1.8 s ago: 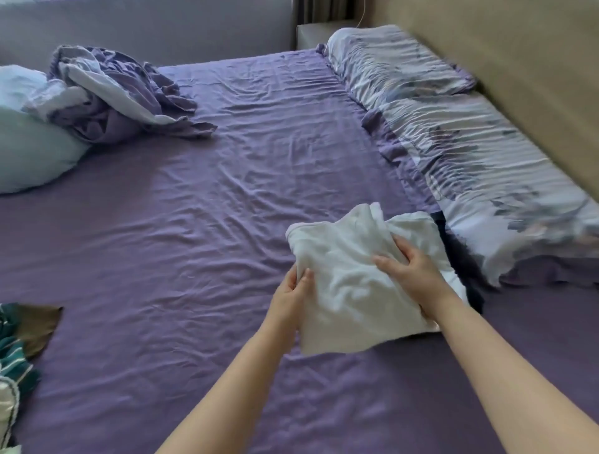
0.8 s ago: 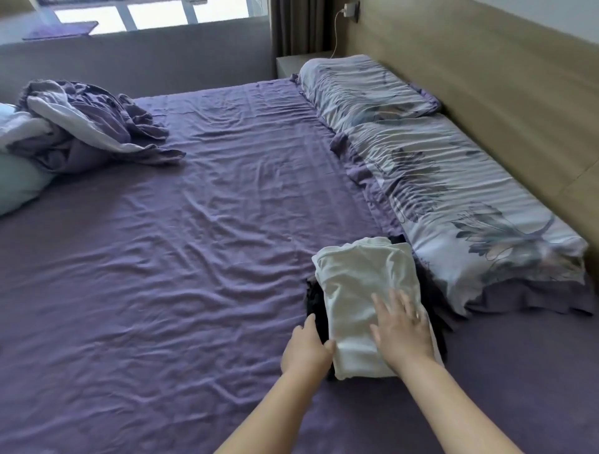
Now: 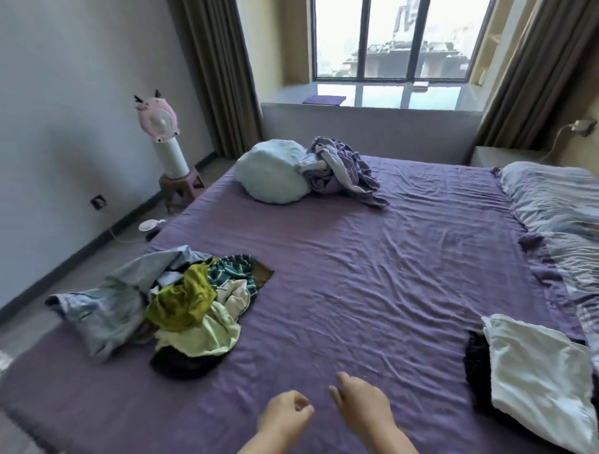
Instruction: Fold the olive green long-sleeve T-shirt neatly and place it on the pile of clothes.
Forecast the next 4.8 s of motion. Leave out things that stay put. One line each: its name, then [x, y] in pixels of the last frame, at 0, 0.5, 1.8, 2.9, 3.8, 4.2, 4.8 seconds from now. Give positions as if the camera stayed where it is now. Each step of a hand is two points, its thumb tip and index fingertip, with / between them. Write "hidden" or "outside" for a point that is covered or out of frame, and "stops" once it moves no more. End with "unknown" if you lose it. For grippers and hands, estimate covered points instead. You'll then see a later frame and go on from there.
olive green T-shirt: [183, 300] [183, 300] [183, 300] [166, 268] [48, 242] [40, 250] outside
left hand: [313, 404]/[310, 401] outside [105, 316]/[111, 317] [162, 262]/[166, 264] outside outside outside
right hand: [328, 380]/[335, 374] [115, 430]/[141, 420] [160, 305]/[173, 309] [154, 265]/[155, 256] [105, 195]/[94, 201] [55, 138]/[54, 154] outside

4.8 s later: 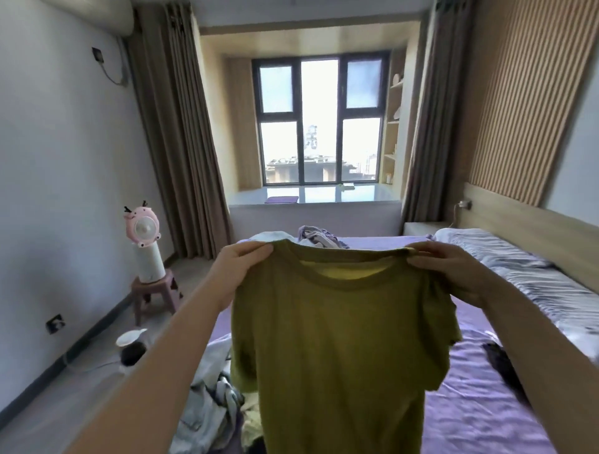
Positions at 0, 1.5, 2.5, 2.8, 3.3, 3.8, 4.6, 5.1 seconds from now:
olive green T-shirt: [342, 356] [495, 337] [507, 342] [532, 358] [525, 395] [443, 436] [413, 386] [413, 383]
left hand: [272, 247]/[277, 245] [417, 287]/[400, 294] [431, 274]/[410, 285] [471, 301]/[445, 310] [429, 325]/[424, 330] [383, 397]/[384, 399] [364, 335]/[362, 337] [412, 364]/[406, 356]
right hand: [409, 262]/[401, 254] [550, 254]/[538, 253] [552, 249]/[548, 254] [556, 279]/[555, 286] [524, 303]/[520, 311] [469, 401]/[464, 398] [428, 338]/[429, 340] [438, 363]/[438, 359]

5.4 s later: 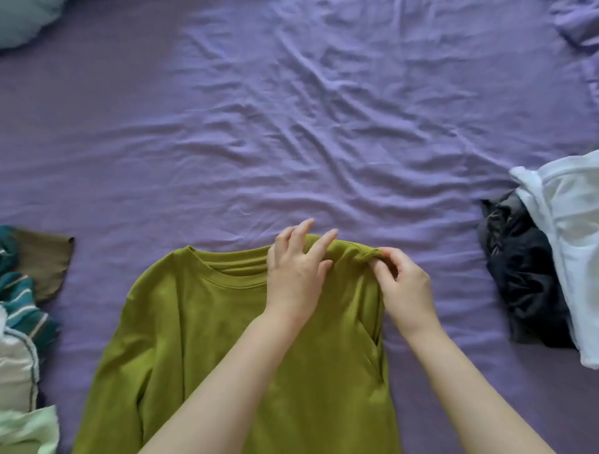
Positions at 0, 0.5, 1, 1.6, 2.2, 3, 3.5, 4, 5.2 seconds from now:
olive green T-shirt: [267, 374] [274, 385] [275, 401] [289, 413] [290, 417] [314, 434] [323, 443] outside [289, 401]
left hand: [326, 266]/[330, 234] [369, 325]/[351, 317] [347, 327]/[351, 319] [409, 306]/[397, 292] [359, 296]/[363, 293] [458, 253]/[450, 266] [505, 309]/[507, 303] [518, 238]/[517, 262] [390, 272]/[401, 260]
right hand: [370, 260]/[366, 253] [380, 327]/[380, 316] [372, 334]/[370, 328] [444, 274]/[444, 275] [442, 288]/[442, 291] [481, 273]/[478, 280] [557, 269]/[546, 276] [572, 260]/[565, 280] [455, 320]/[460, 296]

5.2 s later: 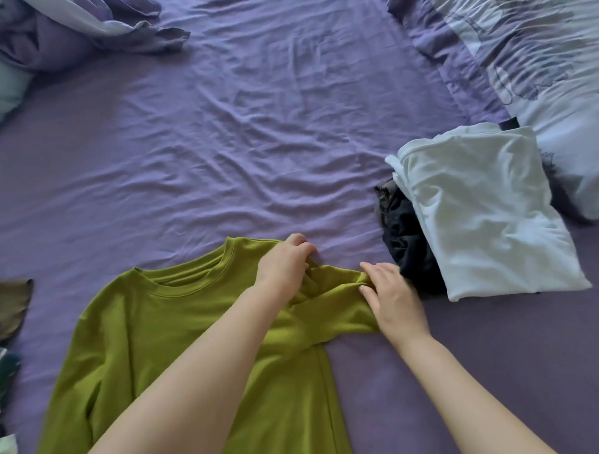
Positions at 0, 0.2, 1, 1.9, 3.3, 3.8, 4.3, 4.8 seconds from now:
olive green T-shirt: [220, 384] [220, 380] [227, 376] [250, 370] [171, 398] [141, 419] [124, 426] [127, 422]
left hand: [303, 258]/[313, 247] [304, 240]/[302, 240] [328, 278]/[314, 237] [142, 274]/[138, 258] outside outside outside outside
right hand: [361, 289]/[363, 268] [365, 281]/[371, 280] [357, 315]/[375, 301] [238, 236]/[239, 221] [74, 361]/[67, 326] outside outside outside

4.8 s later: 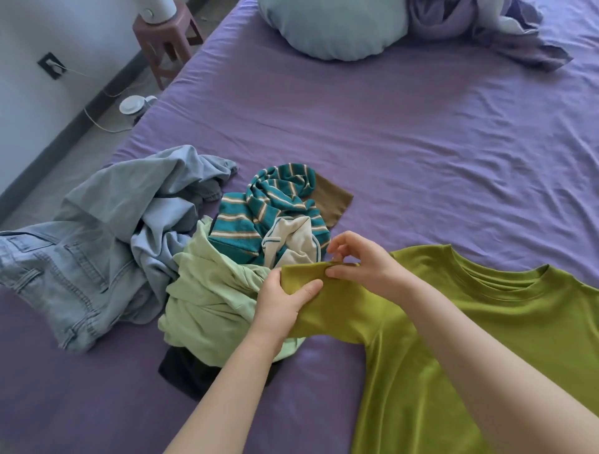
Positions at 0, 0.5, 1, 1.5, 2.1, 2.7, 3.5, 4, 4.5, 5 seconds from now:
olive green T-shirt: [487, 393] [484, 384] [495, 414] outside outside outside outside outside outside outside
left hand: [320, 280]/[305, 272] [278, 268]/[273, 258] [325, 352]/[332, 336] outside outside outside outside outside outside outside
right hand: [324, 272]/[326, 255] [348, 304]/[374, 266] [370, 417]/[379, 385] outside outside outside outside outside outside outside

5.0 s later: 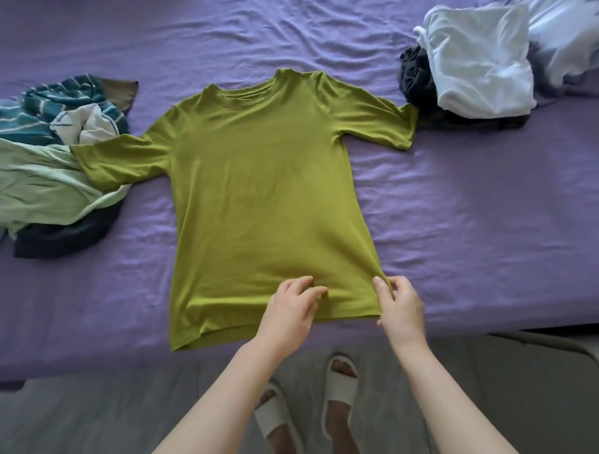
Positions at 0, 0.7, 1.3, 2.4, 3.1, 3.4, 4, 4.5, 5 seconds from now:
olive green T-shirt: [264, 201] [267, 197] [267, 197] [227, 148] [217, 130] [228, 125] [256, 137] [257, 150] [257, 150]
left hand: [315, 298]/[324, 286] [320, 296]/[328, 293] [237, 215]/[232, 205] [101, 145]/[95, 136] [100, 126]/[115, 122] [155, 95]/[151, 79] [202, 137]/[198, 133] [208, 140]/[197, 128] [329, 137]/[331, 119]
right hand: [377, 277]/[378, 286] [349, 265]/[346, 240] [261, 231]/[264, 200] [160, 152]/[166, 126] [160, 160]/[162, 134] [184, 110]/[184, 114] [218, 124]/[215, 100] [240, 127]/[243, 102] [369, 114]/[366, 95]

